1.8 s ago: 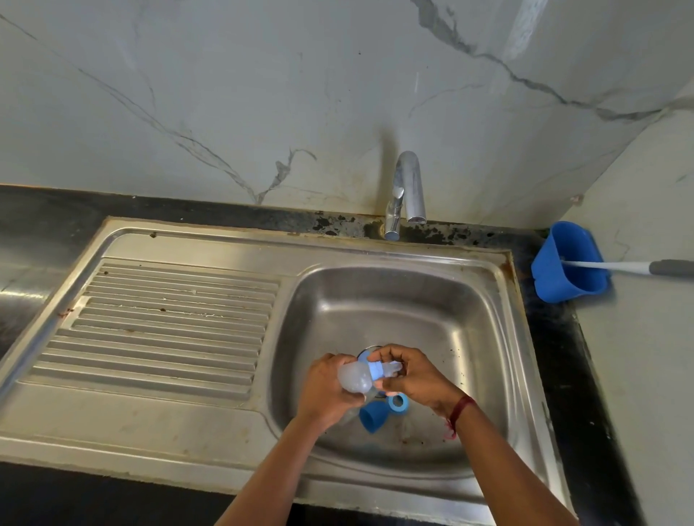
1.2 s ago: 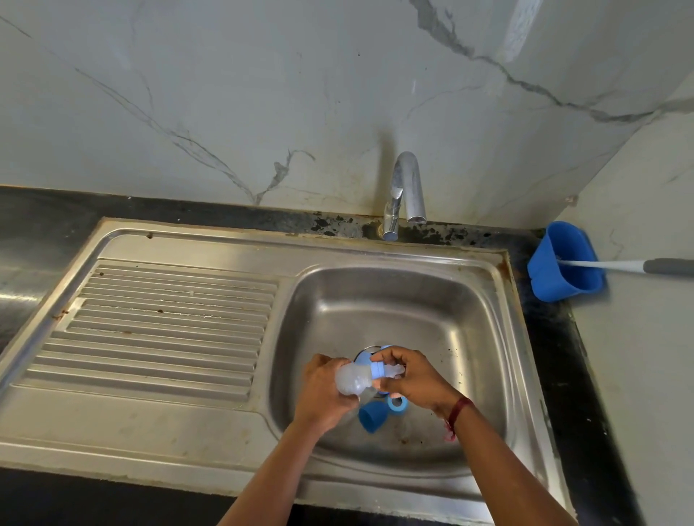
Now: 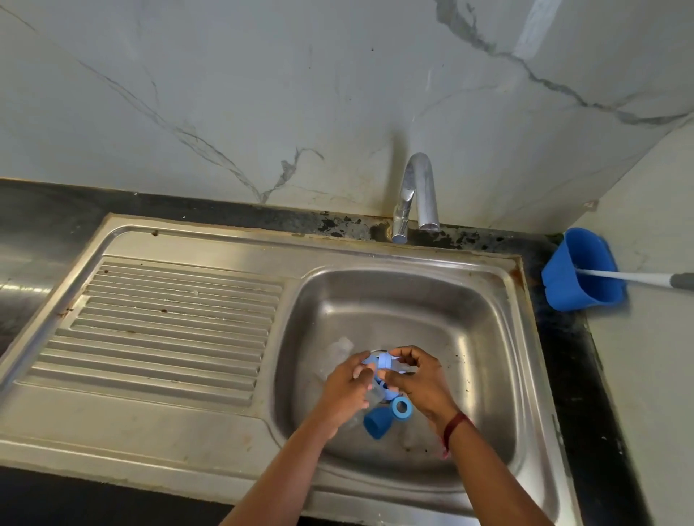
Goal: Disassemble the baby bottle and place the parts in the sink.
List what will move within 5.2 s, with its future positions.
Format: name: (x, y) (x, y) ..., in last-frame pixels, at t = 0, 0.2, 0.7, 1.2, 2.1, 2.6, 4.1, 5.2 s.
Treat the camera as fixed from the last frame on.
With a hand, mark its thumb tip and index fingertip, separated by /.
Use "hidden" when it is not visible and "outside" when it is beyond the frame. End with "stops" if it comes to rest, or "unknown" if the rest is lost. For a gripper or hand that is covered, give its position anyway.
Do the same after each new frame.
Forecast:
light blue bottle collar ring: (384, 361) (383, 365) (386, 363) (368, 386) (368, 370) (381, 382) (423, 378) (413, 366)
clear bottle nipple: (403, 367) (401, 371) hidden hidden hidden hidden hidden (383, 345)
left hand: (371, 365)/(373, 352) (381, 364)/(383, 348) (395, 369)/(395, 358) (371, 396)/(371, 380) (373, 386)/(372, 364) (387, 390)/(388, 372) (385, 341)/(377, 346) (344, 350)/(352, 335)
right hand: (378, 373)/(388, 357) (382, 376)/(384, 357) (399, 372)/(398, 360) (373, 402)/(373, 393) (375, 383)/(373, 373) (390, 388)/(389, 379) (415, 379)/(426, 367) (442, 366)/(438, 351)

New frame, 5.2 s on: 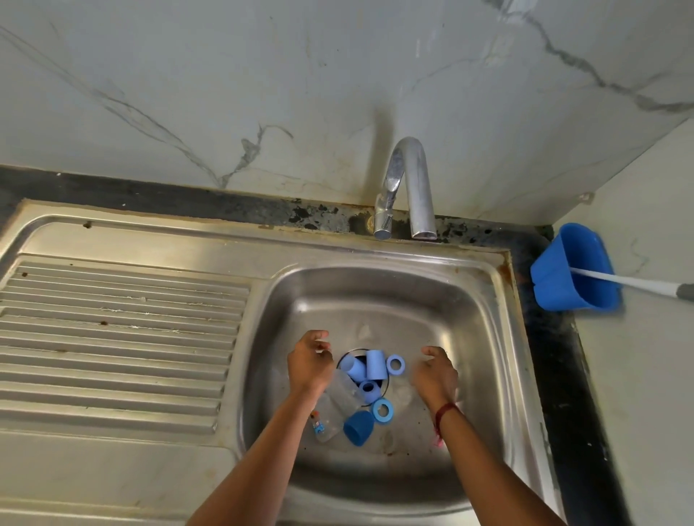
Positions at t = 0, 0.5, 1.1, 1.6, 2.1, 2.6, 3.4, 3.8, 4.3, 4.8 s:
white and grey bottle brush: (659, 287) (659, 287) (659, 287) (659, 287) (659, 287) (659, 287) (659, 287) (659, 287) (659, 287) (675, 288)
left hand: (322, 355)/(330, 339) (306, 376)/(313, 366) (292, 434)/(292, 423) (323, 440)/(327, 424) (355, 414)/(359, 395) (331, 385)/(338, 372) (315, 279)/(321, 270) (317, 287)/(323, 278) (341, 294)/(346, 286) (374, 303)/(381, 295)
right hand: (426, 369)/(421, 352) (399, 397)/(390, 384) (398, 458)/(384, 447) (445, 465)/(433, 449) (478, 425)/(467, 411) (445, 395)/(439, 383) (396, 261)/(400, 234) (388, 256)/(397, 227) (473, 263)/(468, 256) (606, 279)/(600, 278)

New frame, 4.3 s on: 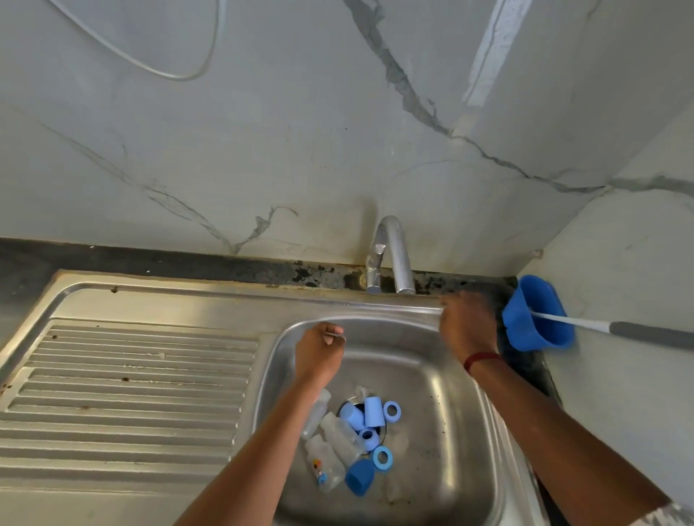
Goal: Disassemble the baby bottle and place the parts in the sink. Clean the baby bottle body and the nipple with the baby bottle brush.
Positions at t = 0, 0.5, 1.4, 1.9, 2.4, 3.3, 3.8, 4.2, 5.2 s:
clear baby bottle body: (317, 412) (317, 412) (317, 412) (317, 412) (317, 412) (317, 405) (317, 401) (318, 385) (296, 370)
white and grey bottle brush: (607, 326) (608, 326) (664, 320) (459, 400) (399, 467) (400, 417) (414, 408) (418, 398) (430, 383)
left hand: (339, 343)/(343, 335) (368, 350)/(373, 342) (394, 349)/(400, 343) (379, 381)/(386, 381) (371, 413)/(379, 420) (340, 412)/(342, 407) (316, 416)/(308, 401) (330, 398)/(308, 382) (283, 359)/(277, 364)
right hand: (449, 311)/(445, 305) (554, 320)/(550, 319) (622, 305)/(617, 311) (455, 388)/(451, 404) (385, 438)/(374, 456) (408, 426)/(394, 424) (417, 416)/(403, 409) (423, 408)/(412, 400) (441, 393)/(429, 375)

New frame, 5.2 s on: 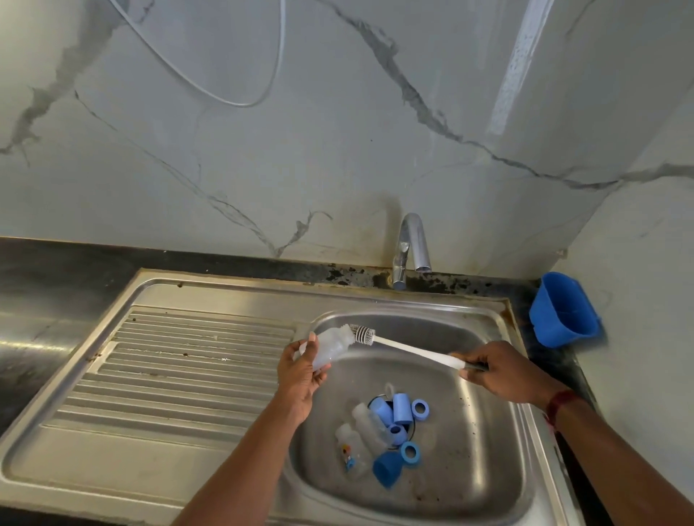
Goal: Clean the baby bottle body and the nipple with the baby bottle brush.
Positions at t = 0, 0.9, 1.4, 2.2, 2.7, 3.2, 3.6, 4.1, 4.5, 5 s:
clear baby bottle body: (327, 345) (344, 347) (345, 364) (333, 349) (330, 345) (327, 349) (324, 330) (312, 339) (296, 334) (294, 338)
white and grey bottle brush: (451, 361) (440, 365) (430, 384) (413, 379) (417, 381) (420, 397) (414, 380) stops
left hand: (317, 334)/(311, 342) (325, 324)/(332, 334) (330, 333)/(337, 334) (318, 319)/(321, 305) (311, 320)/(318, 309) (314, 317)/(320, 305) (305, 309)/(309, 299) (296, 307)/(303, 300) (275, 305)/(284, 309) (273, 311)/(275, 306)
right hand: (461, 370)/(450, 355) (445, 372)/(446, 377) (433, 391)/(428, 380) (415, 382)/(410, 377) (422, 388)/(424, 384) (427, 399)/(425, 408) (420, 389)/(421, 398) (420, 389)/(420, 400) (420, 391)/(418, 378) (420, 390)/(419, 400)

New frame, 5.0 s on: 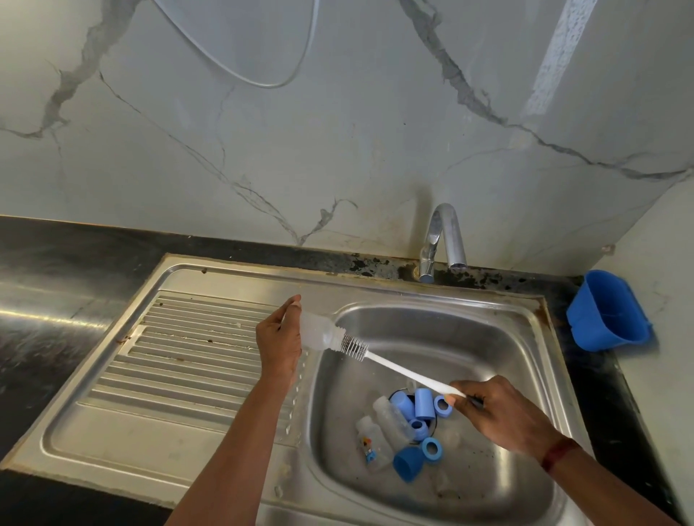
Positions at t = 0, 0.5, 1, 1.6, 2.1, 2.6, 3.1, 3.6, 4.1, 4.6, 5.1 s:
clear baby bottle body: (319, 332) (318, 322) (322, 317) (314, 326) (343, 339) (343, 337) (351, 339) (354, 339) (360, 346) (360, 346) (360, 332)
white and grey bottle brush: (442, 387) (440, 376) (438, 370) (465, 366) (446, 385) (442, 368) (445, 367) (455, 369) (449, 365) (456, 360) (450, 365)
left hand: (298, 304)/(299, 298) (294, 302)/(296, 292) (296, 301)/(301, 293) (285, 314)/(292, 323) (340, 335)/(341, 340) (345, 339)/(338, 325) (357, 349)/(339, 319) (362, 348)/(342, 319) (365, 354)/(349, 324) (365, 357)/(348, 329) (361, 347)/(349, 316)
right hand: (449, 393)/(448, 402) (444, 379)/(450, 389) (441, 372)/(449, 384) (468, 372)/(485, 394) (448, 394)/(444, 391) (441, 373)/(442, 359) (446, 367)/(445, 352) (455, 371)/(455, 361) (448, 367)/(449, 358) (456, 362)/(460, 369) (451, 368)/(462, 390)

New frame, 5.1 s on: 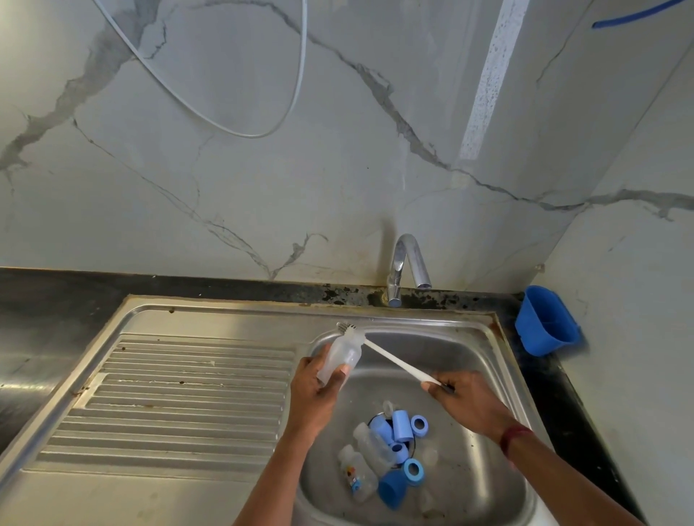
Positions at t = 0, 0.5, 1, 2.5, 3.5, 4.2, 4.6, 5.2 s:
clear baby bottle body: (342, 355) (334, 350) (342, 351) (337, 353) (328, 342) (319, 332) (311, 323) (316, 337)
white and grey bottle brush: (425, 377) (425, 379) (423, 380) (418, 374) (403, 374) (395, 376) (396, 396) (400, 398)
left hand: (344, 367)/(329, 341) (335, 358)/(320, 338) (343, 359)/(330, 337) (334, 349)/(330, 352) (321, 342)/(327, 347) (313, 335)/(321, 337) (312, 329)/(310, 326) (315, 341)/(317, 340)
right hand: (426, 380)/(438, 400) (427, 383)/(446, 404) (428, 385)/(450, 407) (420, 379)/(419, 374) (404, 380)/(409, 390) (396, 384)/(417, 408) (399, 403)/(416, 427) (403, 406)/(419, 429)

